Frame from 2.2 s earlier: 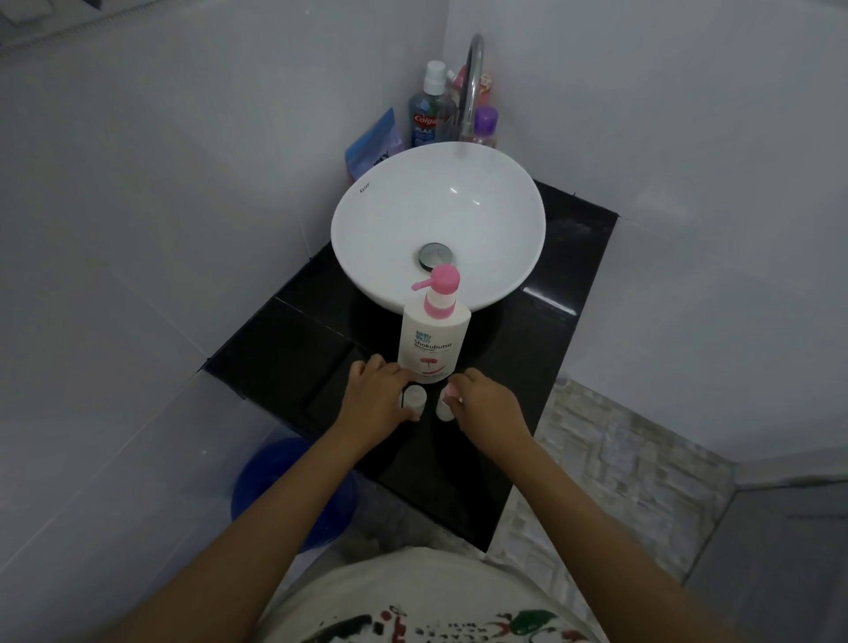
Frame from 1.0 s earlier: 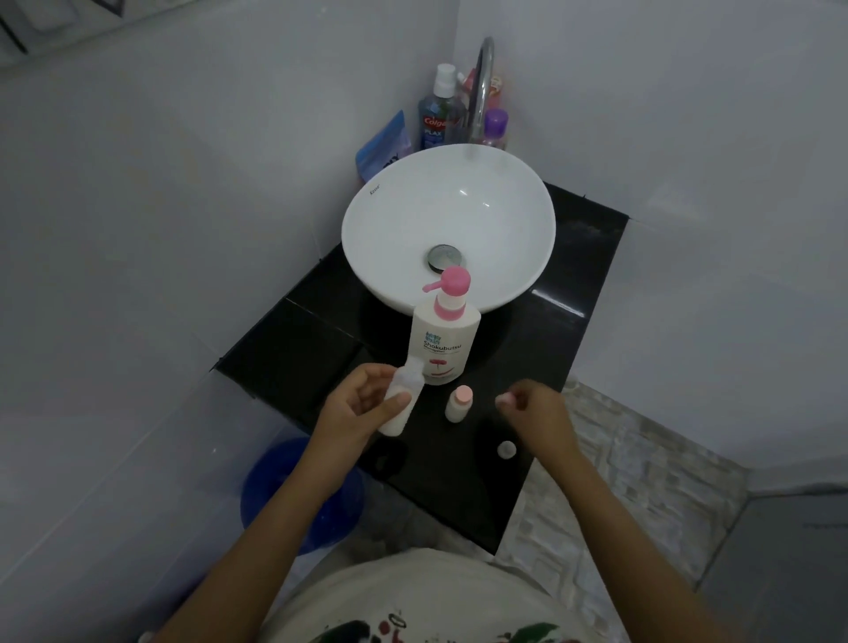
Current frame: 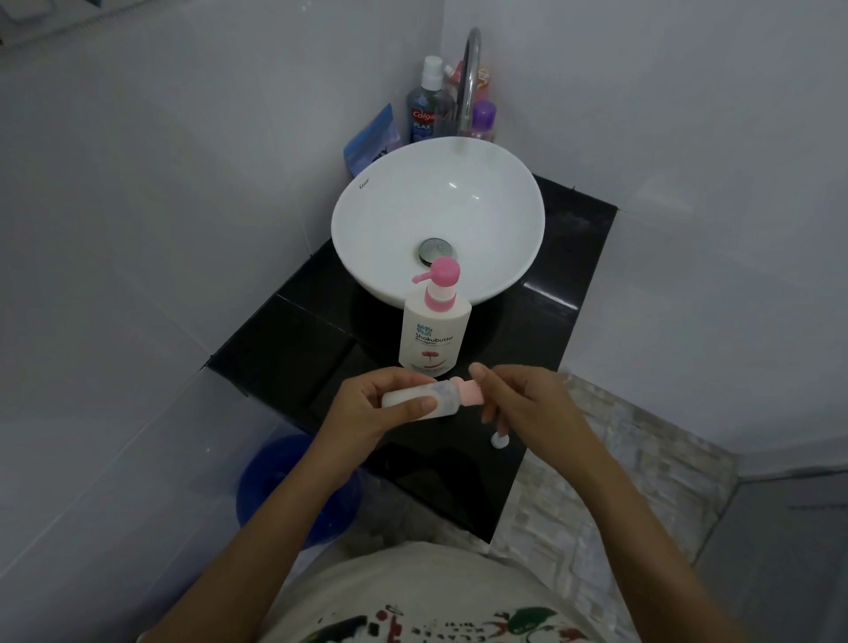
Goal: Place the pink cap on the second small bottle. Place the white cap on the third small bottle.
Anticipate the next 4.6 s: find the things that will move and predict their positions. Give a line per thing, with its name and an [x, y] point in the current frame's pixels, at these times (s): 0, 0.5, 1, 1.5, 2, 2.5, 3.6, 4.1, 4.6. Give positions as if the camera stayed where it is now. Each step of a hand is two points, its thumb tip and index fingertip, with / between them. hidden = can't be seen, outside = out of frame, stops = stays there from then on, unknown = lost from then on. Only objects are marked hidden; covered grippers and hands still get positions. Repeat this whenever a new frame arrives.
small translucent white bottle: hidden hidden hidden hidden hidden hidden [392, 393] [378, 382] [400, 380]
small pink cap: [470, 392] [473, 395] [476, 407] [474, 405] [474, 407] [470, 407] hidden [421, 379] [421, 379]
small white cap: [500, 440] [500, 440] [500, 440] [500, 440] hidden hidden hidden [498, 437] [466, 362]
left hand: [429, 403]/[435, 383] [432, 403]/[437, 383] [438, 414]/[445, 393] [435, 413]/[442, 391] [438, 413]/[444, 392] [435, 419]/[438, 396] [404, 416]/[395, 383] [385, 396]/[371, 364] [395, 389]/[400, 363]
right hand: [473, 368]/[470, 398] [475, 390]/[473, 378] [473, 382]/[474, 413] [468, 394]/[464, 402] [474, 389]/[467, 408] [466, 400]/[460, 402] [422, 384]/[421, 367] [485, 437]/[502, 416] [469, 365]/[459, 348]

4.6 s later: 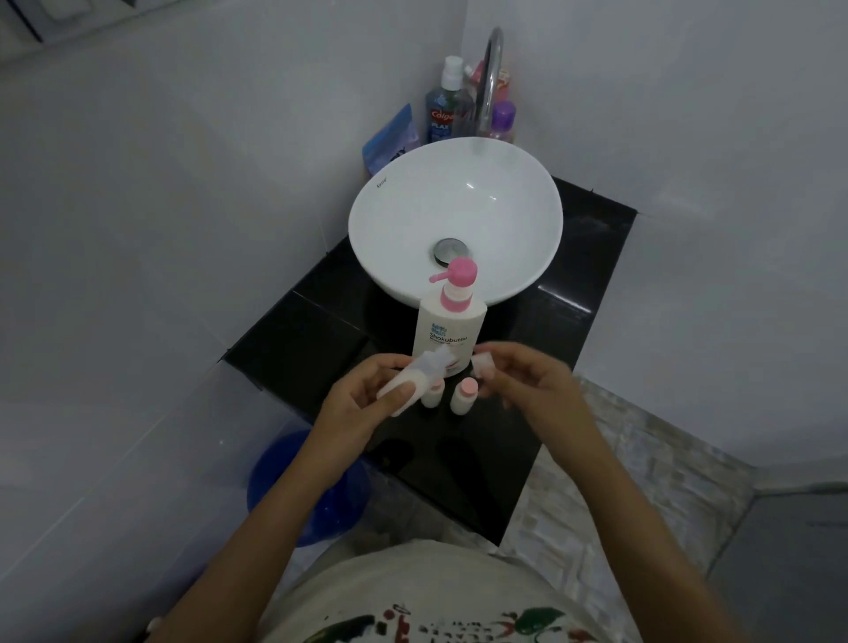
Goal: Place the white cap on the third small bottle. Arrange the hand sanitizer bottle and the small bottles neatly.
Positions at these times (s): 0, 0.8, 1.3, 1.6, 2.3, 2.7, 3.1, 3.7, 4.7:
white pump bottle with pink pump: [449, 323] [449, 323] [449, 323] [449, 323] [449, 323] [449, 323] [449, 323] [449, 323] [276, 271]
small translucent white bottle: [415, 379] [436, 390] [433, 389] [434, 389] [429, 387] [430, 410] [399, 391] stops
small white cap: [482, 363] [487, 378] [482, 379] [483, 380] [476, 372] [466, 394] [406, 372] stops
left hand: [409, 387]/[415, 362] [428, 392]/[443, 369] [426, 392]/[439, 367] [427, 391]/[441, 367] [423, 390]/[436, 367] [433, 422]/[437, 392] [405, 407]/[401, 383] [382, 366]/[380, 328] [282, 297]/[256, 278]
right hand: [484, 366]/[475, 349] [484, 352]/[487, 375] [482, 364]/[481, 378] [482, 362]/[484, 383] [472, 371]/[471, 366] [463, 381]/[463, 386] [478, 381]/[480, 388] [487, 353]/[497, 330] [309, 287]/[294, 266]

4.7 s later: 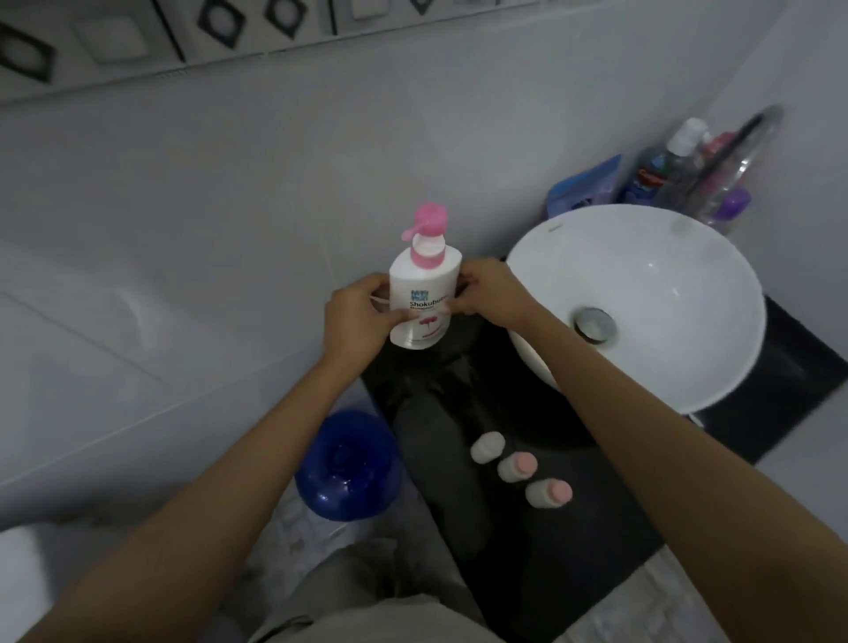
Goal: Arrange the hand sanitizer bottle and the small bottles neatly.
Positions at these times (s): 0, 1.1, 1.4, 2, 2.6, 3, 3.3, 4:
white pump bottle with pink pump: [424, 289] [391, 277] stops
small bottle with pink cap: [547, 493] [547, 493] [547, 493] [547, 493] [547, 493] [547, 493] [547, 493] [466, 359]
small translucent white bottle: [513, 469] [513, 469] [513, 470] [439, 364] [413, 332] stops
small translucent white bottle: [485, 449] [485, 449] [484, 450] [402, 357] [390, 337] stops
small pink cap: [526, 463] [524, 462] [524, 462] [449, 351] [415, 317] stops
small white cap: [494, 441] [494, 441] [493, 440] [399, 344] [389, 324] stops
left hand: [417, 314]/[402, 286] [479, 445]/[483, 404] [487, 472]/[497, 442] [407, 366]/[400, 352] [396, 343]/[386, 333] [390, 366]/[380, 356] [441, 463]/[443, 433] [437, 482]/[443, 448]
right hand: [444, 314]/[439, 286] [511, 454]/[526, 428] [508, 475]/[528, 456] [436, 365]/[451, 357] [415, 332]/[423, 330] [444, 357]/[452, 341] [532, 447]/[562, 417] [455, 365]/[467, 356]

